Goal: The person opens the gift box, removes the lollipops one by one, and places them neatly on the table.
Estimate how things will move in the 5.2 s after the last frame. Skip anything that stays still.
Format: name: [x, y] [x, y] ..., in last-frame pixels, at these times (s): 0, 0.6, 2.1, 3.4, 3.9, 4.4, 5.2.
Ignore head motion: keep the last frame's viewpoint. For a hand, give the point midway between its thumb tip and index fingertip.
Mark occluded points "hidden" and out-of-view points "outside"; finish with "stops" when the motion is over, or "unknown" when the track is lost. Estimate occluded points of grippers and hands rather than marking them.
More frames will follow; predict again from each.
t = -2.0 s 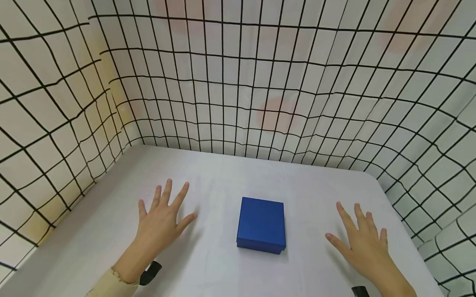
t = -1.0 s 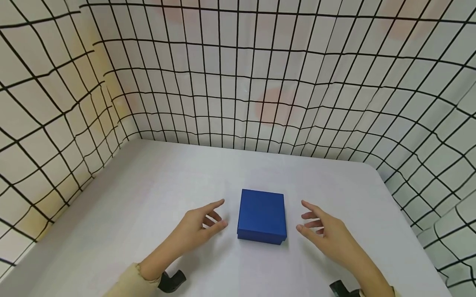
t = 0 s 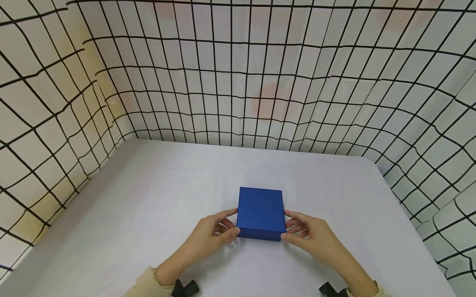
blue box lid: [261, 210] [261, 210] [264, 204] [211, 198] [184, 205] [171, 206] [180, 208]
left hand: [243, 219] [244, 218] [245, 213] [191, 204] [159, 207] [150, 206] [162, 209]
right hand: [285, 223] [285, 221] [288, 215] [240, 210] [214, 216] [203, 219] [202, 219]

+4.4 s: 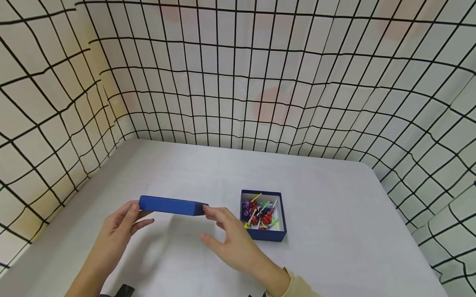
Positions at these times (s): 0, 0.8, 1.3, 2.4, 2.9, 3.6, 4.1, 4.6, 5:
blue box lid: [173, 205] [181, 208] [184, 211] [179, 211] stops
left hand: [151, 205] [163, 209] [169, 214] [167, 213] [201, 213] [240, 220] [242, 219] stops
right hand: [204, 219] [203, 219] [205, 222] [201, 226] [236, 227] [270, 211] [264, 210] [260, 209] [258, 209]

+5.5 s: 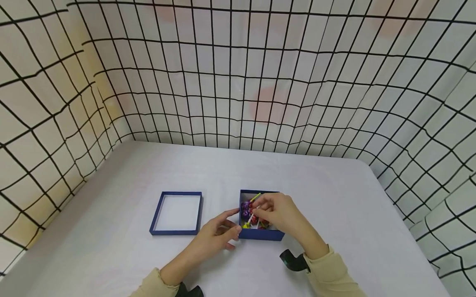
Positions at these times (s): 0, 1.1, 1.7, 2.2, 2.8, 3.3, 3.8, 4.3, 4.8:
yellow lollipop with white stick: [247, 224] [272, 205] [294, 200] [295, 202] [294, 205] stops
right hand: [257, 211] [295, 197] [316, 197] [317, 199] [312, 206] [311, 206] [312, 204] [313, 201] [318, 199]

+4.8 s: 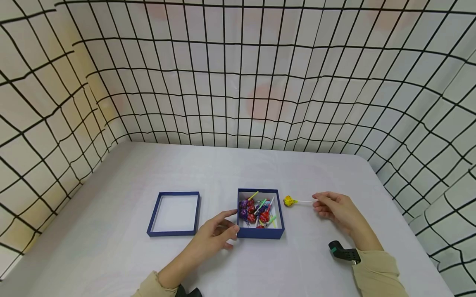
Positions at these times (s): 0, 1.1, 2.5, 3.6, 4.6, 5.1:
red lollipop with green stick: [252, 218] [252, 218] [252, 218] [253, 211] [269, 199] [281, 198]
right hand: [316, 196] [283, 191] [266, 202] [269, 196] [290, 188] [302, 190]

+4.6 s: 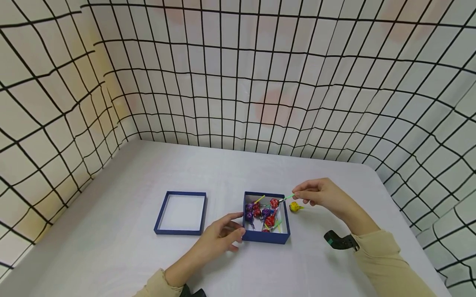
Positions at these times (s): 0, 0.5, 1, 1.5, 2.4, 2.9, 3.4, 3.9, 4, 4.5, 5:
red lollipop with green stick: [276, 203] [288, 202] [301, 207] [301, 214] [297, 219] stops
right hand: [298, 193] [309, 196] [323, 203] [323, 211] [317, 215] [317, 218] [317, 218] [317, 218] [318, 218] [316, 211] [309, 201]

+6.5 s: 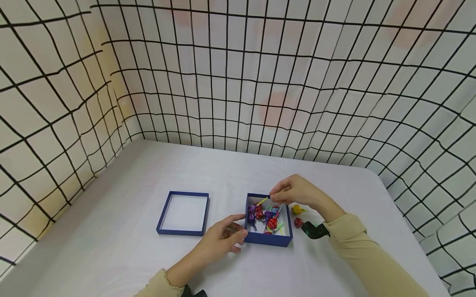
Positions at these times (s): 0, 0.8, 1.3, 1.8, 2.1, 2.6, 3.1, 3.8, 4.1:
right hand: [273, 196] [270, 200] [268, 204] [266, 204] [266, 204] [266, 203] [266, 203] [272, 201] [278, 200]

